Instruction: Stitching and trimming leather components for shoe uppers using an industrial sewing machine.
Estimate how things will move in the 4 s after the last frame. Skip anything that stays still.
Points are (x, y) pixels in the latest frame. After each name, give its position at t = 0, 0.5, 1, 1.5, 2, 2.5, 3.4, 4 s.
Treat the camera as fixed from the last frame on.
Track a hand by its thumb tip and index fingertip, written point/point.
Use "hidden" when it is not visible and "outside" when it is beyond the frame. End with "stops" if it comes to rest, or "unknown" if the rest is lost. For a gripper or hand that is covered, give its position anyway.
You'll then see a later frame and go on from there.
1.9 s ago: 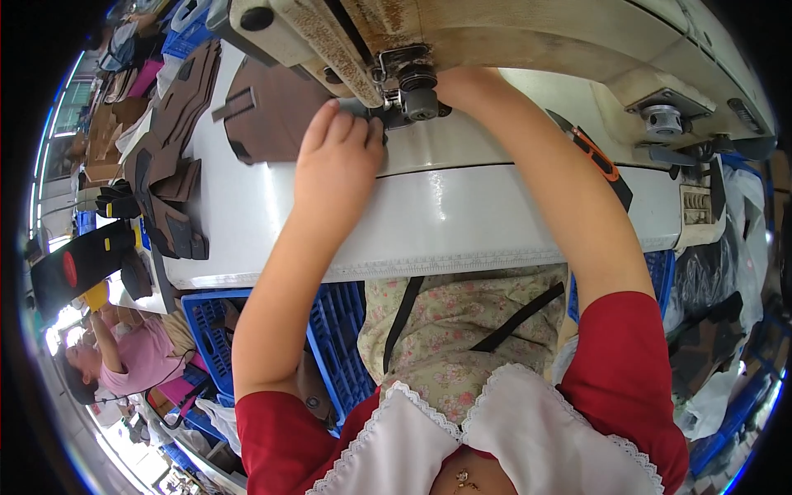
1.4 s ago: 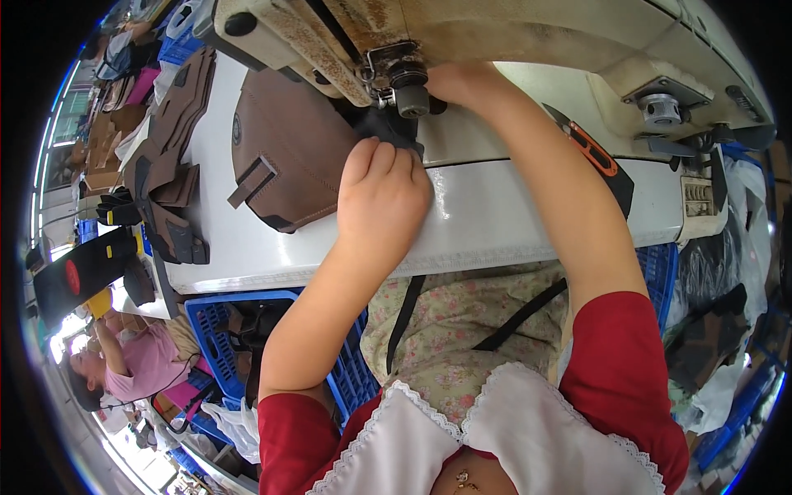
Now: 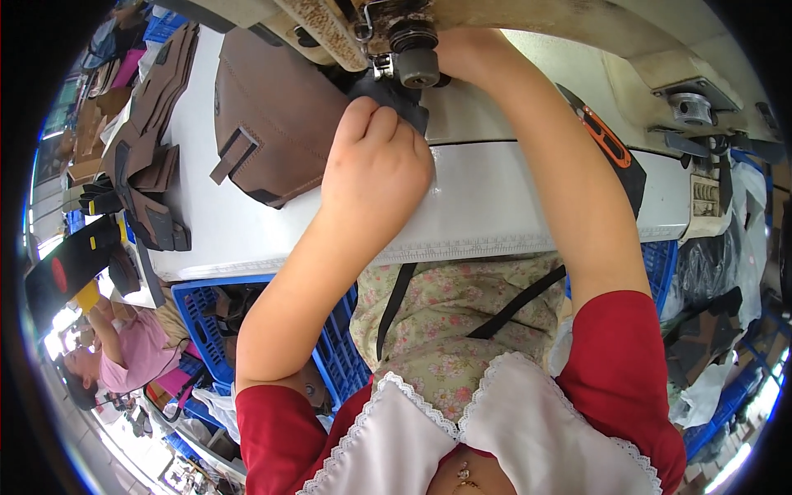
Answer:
brown shoe upper with heel loop and black lining: (285, 118) (286, 121) (282, 124) (283, 124) (281, 125) (286, 114) (288, 98) (285, 84)
left hand: (399, 153)/(399, 150) (401, 158)/(400, 154) (401, 156)/(402, 145) (401, 155)/(401, 146) (399, 168)/(408, 139) (380, 163)/(398, 146) (386, 151)/(394, 137) (370, 153)/(392, 129)
right hand: (400, 62)/(405, 56) (420, 60)/(420, 48) (399, 41)/(405, 22) (405, 45)/(406, 25) (396, 56)/(408, 38) (403, 44)/(404, 19) (421, 54)/(430, 40) (426, 51)/(433, 39)

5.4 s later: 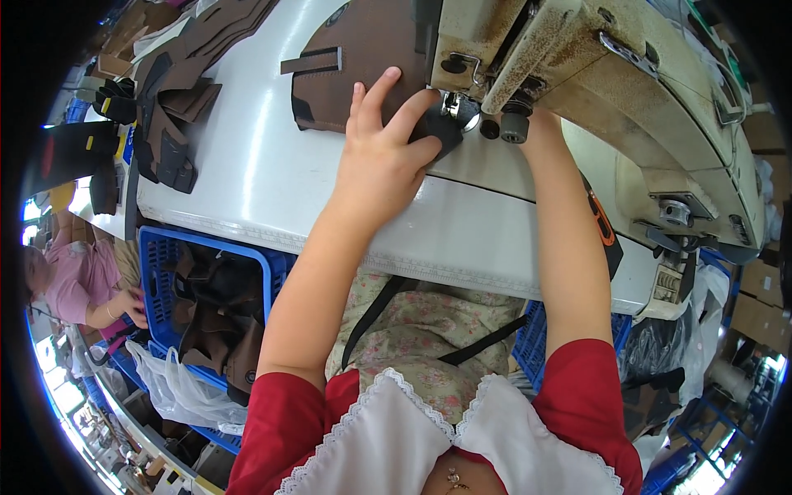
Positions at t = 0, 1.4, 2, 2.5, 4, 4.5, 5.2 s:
brown shoe upper with heel loop and black lining: (369, 59) (373, 54) (365, 54) (362, 57) (358, 64) (358, 65) (346, 71)
orange thread snips: (599, 217) (599, 217) (599, 217) (599, 217) (599, 217) (589, 186) hidden
left hand: (418, 156)/(428, 150) (403, 146)/(419, 142) (398, 143)/(415, 141) (407, 141)/(409, 145) (399, 140)/(410, 137) (403, 138)/(427, 113) (416, 153)/(410, 148)

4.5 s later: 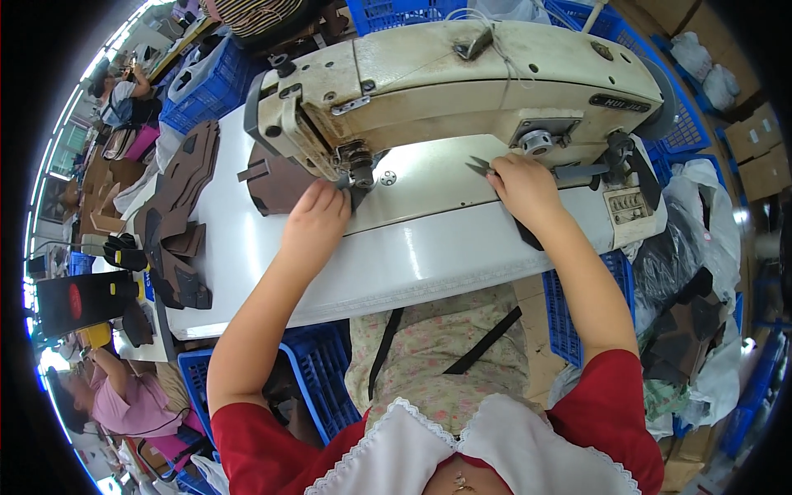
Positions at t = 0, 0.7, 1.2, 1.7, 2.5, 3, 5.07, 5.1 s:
brown shoe upper with heel loop and black lining: (285, 179) (283, 185) (292, 170) (287, 171) (243, 189) (245, 190) (231, 273) (232, 273)
orange thread snips: (491, 172) hidden hidden hidden (318, 200) (310, 198) (258, 300) (259, 300)
left hand: (337, 215)/(345, 189) (355, 221)/(351, 219) (374, 213)/(370, 210) (366, 208)/(361, 208) (293, 236)/(291, 224) (293, 238)/(294, 221) (227, 362)/(219, 343) (228, 362)/(219, 343)
right hand: (492, 178)/(498, 171) (328, 259)/(333, 230) (295, 183)/(327, 138) (350, 212)/(337, 172) (337, 210)/(327, 189) (329, 208)/(322, 188) (253, 310)/(256, 283) (253, 311)/(256, 283)

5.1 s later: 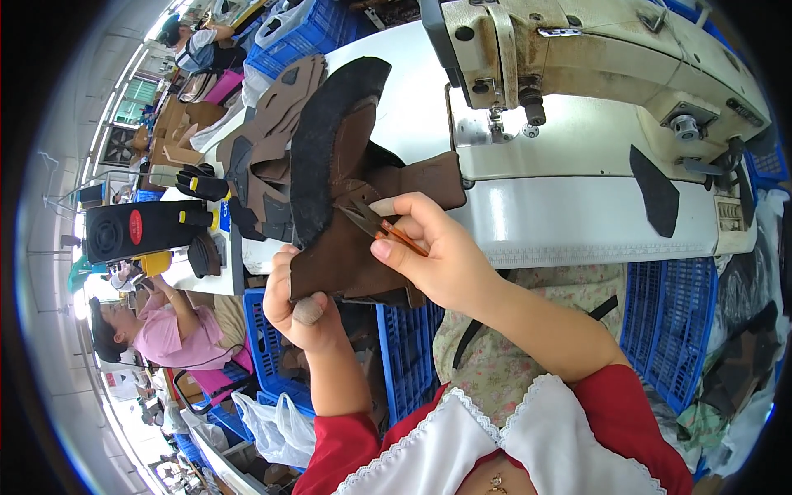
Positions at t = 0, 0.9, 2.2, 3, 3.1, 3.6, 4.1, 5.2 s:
brown shoe upper with heel loop and black lining: (349, 198) (353, 201) (365, 212) (364, 208) (364, 207) (366, 207) (344, 200) (410, 229)
orange thread snips: (386, 230) (375, 225) (400, 241) (396, 243) (395, 240) (401, 233) (481, 297) (475, 265)
left hand: (324, 301)/(316, 278) (333, 304)/(323, 284) (348, 317)/(328, 304) (349, 319)/(331, 305) (351, 319)/(331, 305) (354, 319)/(334, 305) (359, 326)/(345, 300) (432, 340)/(442, 320)
right hand: (372, 243)/(376, 214) (371, 242)/(368, 218) (402, 261)/(390, 223) (399, 259)/(386, 234) (399, 257)/(386, 233) (403, 249)/(390, 230) (473, 323)/(445, 283) (489, 271)/(490, 257)

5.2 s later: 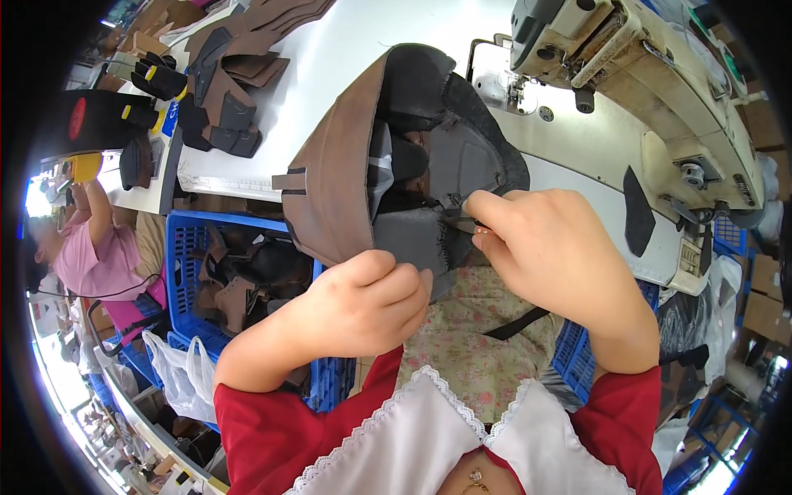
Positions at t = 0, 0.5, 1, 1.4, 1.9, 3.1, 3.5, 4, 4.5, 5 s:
brown shoe upper with heel loop and black lining: (402, 167) (401, 166) (407, 165) (411, 166) (334, 159) (373, 271) (174, 301) (201, 265) stops
orange thread snips: (474, 226) (515, 222) (491, 280) (522, 279) (582, 259) (538, 219) (506, 221) (526, 204) (545, 256) (677, 255)
flat brown leather upper with black panels: (220, 64) (220, 64) (220, 64) (220, 64) (220, 64) (220, 64) (220, 64) (220, 64) (254, 36) (236, 6)
left hand: (397, 302)/(416, 281) (398, 302)/(419, 280) (401, 301)/(424, 278) (397, 301)/(424, 276) (263, 257)/(258, 214) (254, 298)/(261, 269) (172, 345)/(166, 338) (166, 295)/(148, 307) (232, 52)/(230, 42) (135, 34)/(132, 52)
right hand: (488, 236)/(495, 222) (511, 247)/(505, 213) (502, 295)/(489, 268) (514, 292)/(511, 255) (545, 278)/(565, 205) (509, 196)/(518, 155) (492, 222)/(491, 196) (510, 207)/(508, 193) (531, 265)/(533, 249) (676, 260)/(678, 246)

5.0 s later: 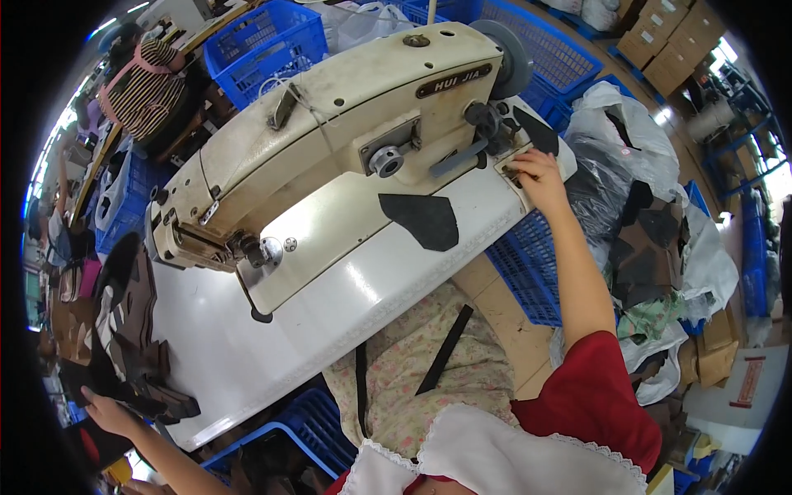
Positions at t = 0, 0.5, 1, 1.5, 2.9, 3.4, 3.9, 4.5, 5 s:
small black leather patch: (422, 219) (417, 220) (395, 226) (358, 272) (304, 249) (242, 317) (312, 278) (303, 265) (302, 262)
flat brown leather upper with black panels: (114, 334) (159, 360) (301, 359) (303, 347) (318, 335) (324, 335) (318, 323) (312, 317) (309, 317)
left hand: (83, 384)/(89, 390) (161, 393)/(150, 377) (329, 308)/(320, 304) (275, 337)/(266, 309) (316, 353)/(319, 312) (325, 349)/(317, 316) (307, 338)/(300, 289) (291, 329)/(288, 282) (293, 327)/(289, 278)
right hand: (522, 176)/(510, 165) (428, 247)/(426, 210) (429, 238)/(422, 218) (408, 290)/(380, 270) (329, 259)/(321, 247) (283, 330)/(263, 313) (355, 289)/(336, 278) (336, 282)/(327, 272) (333, 282)/(319, 268)

